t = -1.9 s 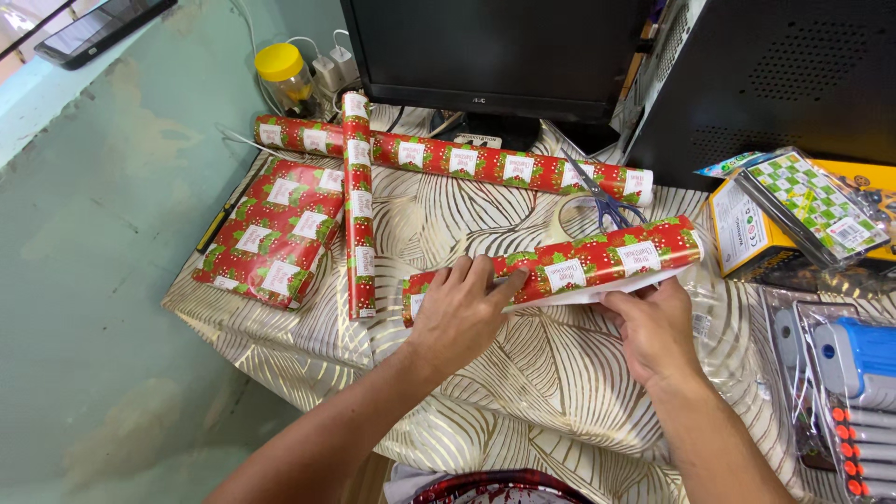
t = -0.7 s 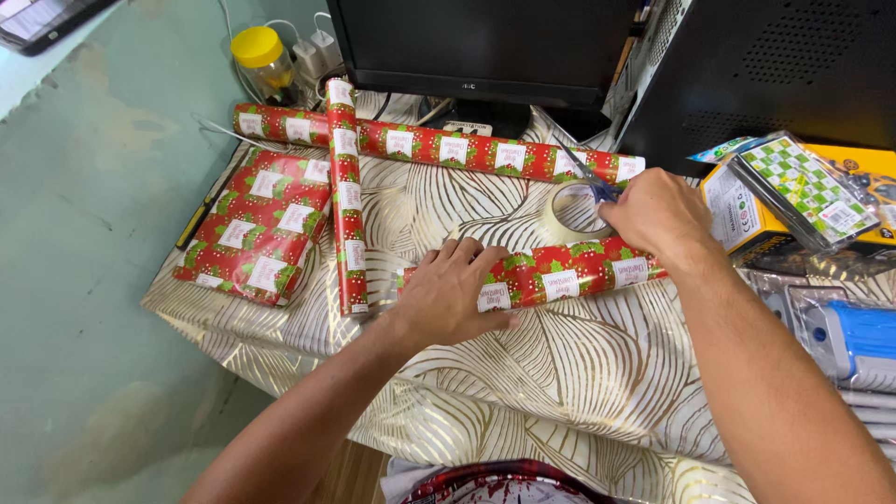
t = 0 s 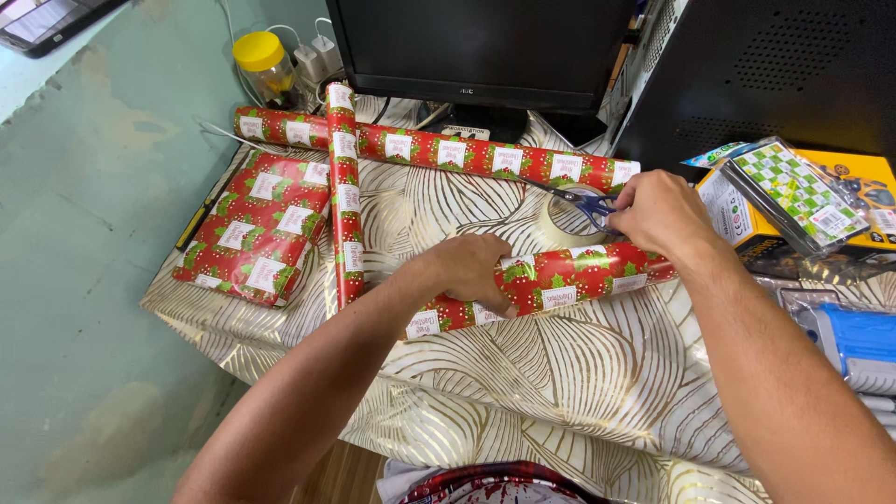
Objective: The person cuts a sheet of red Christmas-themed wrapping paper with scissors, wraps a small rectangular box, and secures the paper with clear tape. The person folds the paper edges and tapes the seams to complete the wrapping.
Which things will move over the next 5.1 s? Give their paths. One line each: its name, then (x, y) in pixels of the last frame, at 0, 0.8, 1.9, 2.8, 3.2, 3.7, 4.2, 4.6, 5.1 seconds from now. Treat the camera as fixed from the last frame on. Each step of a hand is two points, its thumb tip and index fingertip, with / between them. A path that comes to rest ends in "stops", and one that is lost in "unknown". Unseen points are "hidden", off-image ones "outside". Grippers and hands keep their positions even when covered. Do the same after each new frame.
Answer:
red Christmas wrapping paper around a small box: (532, 284) (490, 252) (524, 214) (516, 221) (495, 235) (509, 239) (505, 245) (508, 251) (479, 235)
blue-handled scissors: (585, 203) (645, 107) (577, 187) (559, 215) (543, 220) (567, 213) (587, 215) (581, 221) (597, 292)
left hand: (508, 317)/(502, 255) (482, 291)/(478, 264) (450, 304)/(473, 289) (399, 280)/(439, 242) (490, 267)/(488, 261) (493, 276)/(497, 267) (485, 282)/(489, 269) (484, 288)/(488, 274) (456, 272)/(468, 252)
right hand: (609, 224)/(621, 212) (623, 173)/(667, 145) (540, 235)/(565, 211) (518, 269)/(550, 232) (524, 272)/(557, 240) (537, 262)/(572, 234) (552, 263)/(585, 243) (545, 270)/(584, 245) (606, 331)/(602, 334)

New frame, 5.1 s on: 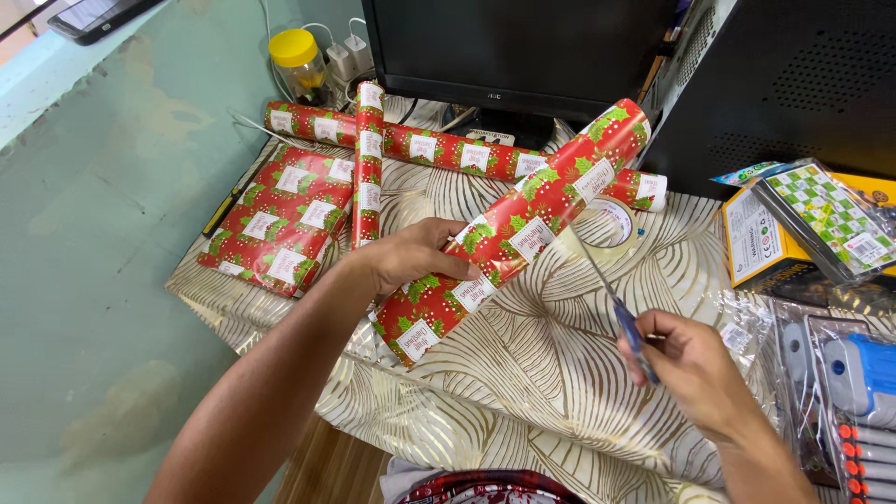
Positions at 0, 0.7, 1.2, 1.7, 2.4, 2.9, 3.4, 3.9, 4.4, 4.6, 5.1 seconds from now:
red Christmas wrapping paper around a small box: (501, 241) (520, 261) (517, 266) (515, 268) (508, 272) (507, 271) (507, 272) (506, 273) (486, 304) stops
blue-handled scissors: (617, 305) (589, 320) (585, 311) (584, 311) (585, 310) (584, 310) (586, 312) (586, 312) (583, 304) stops
left hand: (477, 276)/(489, 257) (497, 291)/(506, 273) (505, 296)/(509, 277) (505, 293)/(514, 276) (504, 292)/(515, 273) (506, 294)/(518, 270) (504, 293)/(517, 274) (507, 291)/(517, 272) (513, 297)/(525, 275) (514, 296)/(526, 273) (517, 303)/(525, 280)
right hand: (625, 345)/(620, 348) (601, 358)/(597, 364) (601, 351)/(594, 356) (603, 353)/(591, 351) (603, 354)/(598, 356) (614, 354)/(598, 355) (605, 354)/(602, 358) (603, 353)/(605, 360) (598, 343)/(603, 353) (601, 344)/(606, 353) (598, 337)/(602, 347)

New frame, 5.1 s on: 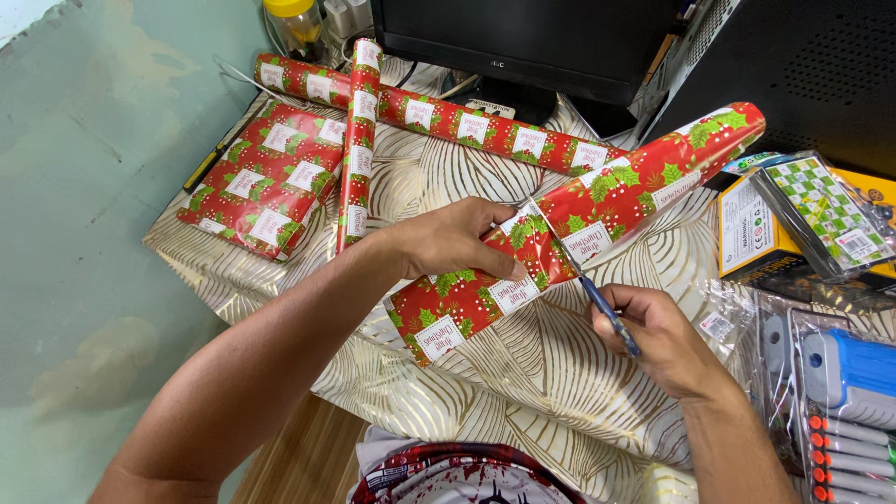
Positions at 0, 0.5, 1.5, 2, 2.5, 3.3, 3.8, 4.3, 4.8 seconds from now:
red Christmas wrapping paper around a small box: (487, 283) (484, 285) (460, 266) (481, 266) (495, 276) (508, 290) (509, 295) (527, 296) (538, 289)
blue-handled scissors: (585, 283) (584, 283) (662, 259) (688, 268) (690, 275) stops
left hand: (520, 280)/(528, 256) (520, 278)/(529, 256) (478, 233)/(483, 222) (466, 229)/(465, 218) (482, 255)/(470, 235) (489, 292)/(486, 242) (496, 297)/(498, 286) (516, 306)/(516, 275) (519, 304)/(514, 297)
right hand: (597, 319)/(599, 330) (596, 322)/(602, 334) (652, 294)/(680, 296) (676, 296)/(691, 305) (527, 288)/(535, 266) (544, 299)/(539, 273) (538, 308)/(532, 290) (551, 311)/(554, 277) (558, 310)/(559, 295)

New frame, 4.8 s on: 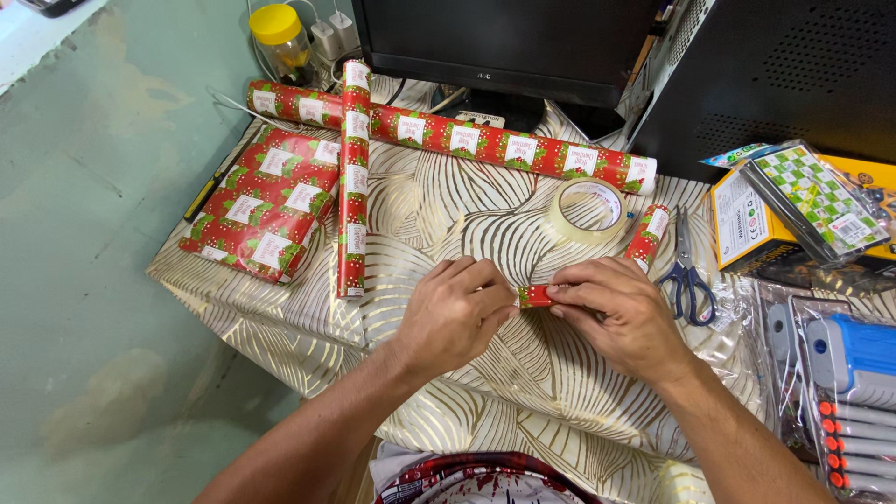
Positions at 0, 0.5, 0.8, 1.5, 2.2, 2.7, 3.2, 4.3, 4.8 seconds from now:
red Christmas wrapping paper around a small box: (529, 297) (530, 294) (530, 292) (533, 294) (476, 275) stops
roll of clear tape: (587, 211) (587, 211) (587, 211) (587, 211) (587, 211) (590, 214) (577, 254) (581, 264) (634, 284)
curled offcut of red wrapping paper: (645, 241) (645, 241) (645, 241) (645, 241) (691, 239) (713, 261) stops
left hand: (514, 312)/(509, 305) (519, 312)/(516, 293) (519, 310)/(516, 291) (516, 309)/(522, 291) (478, 258)/(479, 250) (481, 257)/(487, 234) (570, 269)/(567, 206) (574, 313)/(519, 220) (593, 323)/(567, 294)
right hand: (554, 315)/(553, 300) (550, 311)/(552, 290) (555, 309)/(553, 298) (557, 301)/(559, 290) (625, 286)/(629, 270) (607, 248)/(606, 227) (608, 298)/(588, 272) (656, 274)/(610, 286) (665, 276)/(647, 286)

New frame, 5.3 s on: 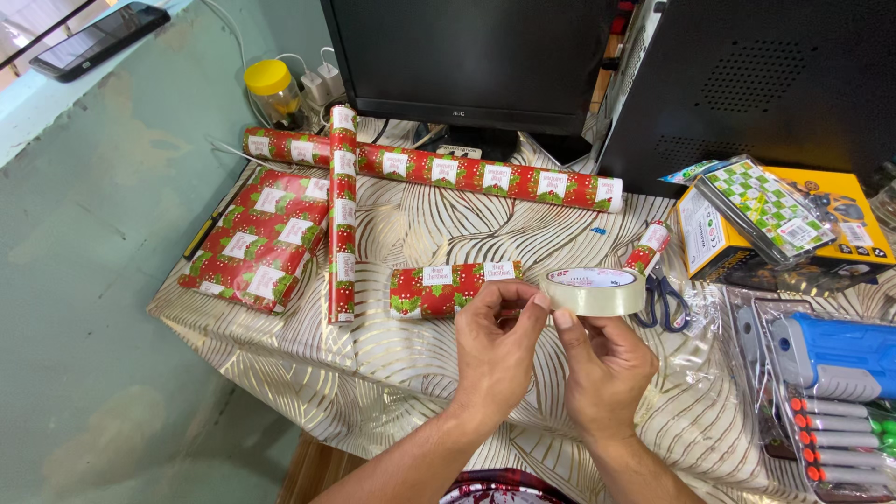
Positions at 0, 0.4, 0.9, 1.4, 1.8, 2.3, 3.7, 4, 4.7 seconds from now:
blue-handled scissors: (657, 287) (657, 287) (657, 287) (657, 287) (658, 295) (685, 283) (515, 215) (505, 217) (518, 207)
roll of clear tape: (594, 291) (577, 312) (573, 313) (570, 311) (563, 297) (521, 252) (466, 232) stops
left hand: (542, 298)/(540, 298) (528, 288)/(520, 288) (554, 280)/(546, 270) (561, 260)/(554, 251) (568, 254)/(559, 245) (532, 202)/(524, 200) (464, 192)/(463, 186) (466, 179)/(465, 181) (467, 178)/(465, 174)
right hand: (562, 316)/(566, 298) (579, 360)/(597, 360) (563, 328)/(570, 297) (623, 312)/(619, 300) (647, 317)/(679, 316) (679, 315)/(712, 317) (539, 251)/(557, 223) (525, 256)/(547, 231) (542, 242)/(559, 215)

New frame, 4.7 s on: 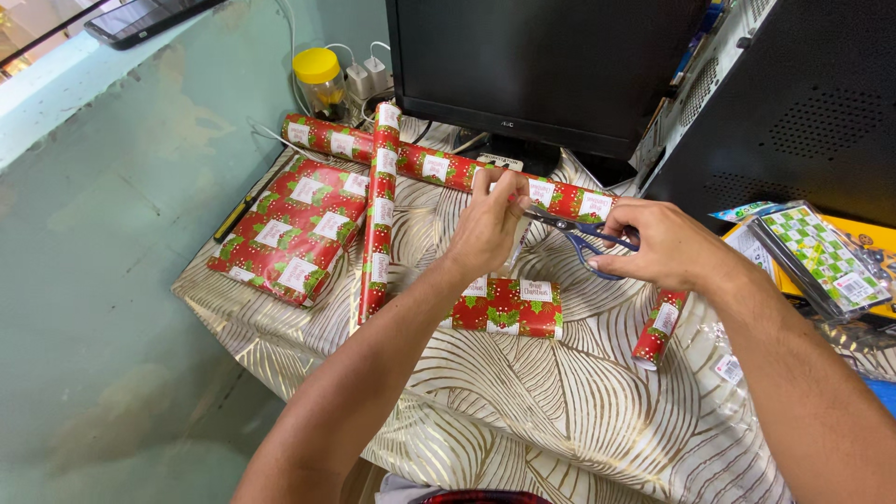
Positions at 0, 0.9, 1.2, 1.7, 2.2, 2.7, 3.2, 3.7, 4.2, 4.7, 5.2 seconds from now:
red Christmas wrapping paper around a small box: (497, 307) (497, 307) (497, 307) (497, 307) (497, 307) (497, 307) (497, 307) (503, 312) (503, 316) (504, 326) (505, 329)
blue-handled scissors: (571, 228) (579, 222) (602, 221) (570, 250) (574, 252) (578, 255) stops
roll of clear tape: (514, 245) (516, 243) (512, 241) (499, 246) stops
small strip of clear tape: hidden hidden hidden (478, 200) (454, 198) (494, 229) (527, 250) (533, 262) (528, 262) (543, 289) (543, 301)
left hand: (526, 195)/(524, 190) (526, 190)/(527, 184) (516, 190)/(513, 179) (487, 205)/(480, 186) (452, 217)/(447, 189) (472, 259)/(480, 221) (510, 275)/(509, 226) (501, 307)/(499, 274) (503, 313)/(504, 276) (511, 337)/(512, 312) (510, 330)/(517, 316)
right hand: (596, 267)/(615, 242) (607, 250)/(623, 242) (622, 250)/(638, 243) (578, 247)/(587, 228) (509, 219)/(512, 212) (506, 228)/(497, 211) (543, 240)/(546, 236) (536, 308)/(549, 262) (532, 315)/(542, 262) (541, 331)/(560, 286) (542, 334)/(566, 295)

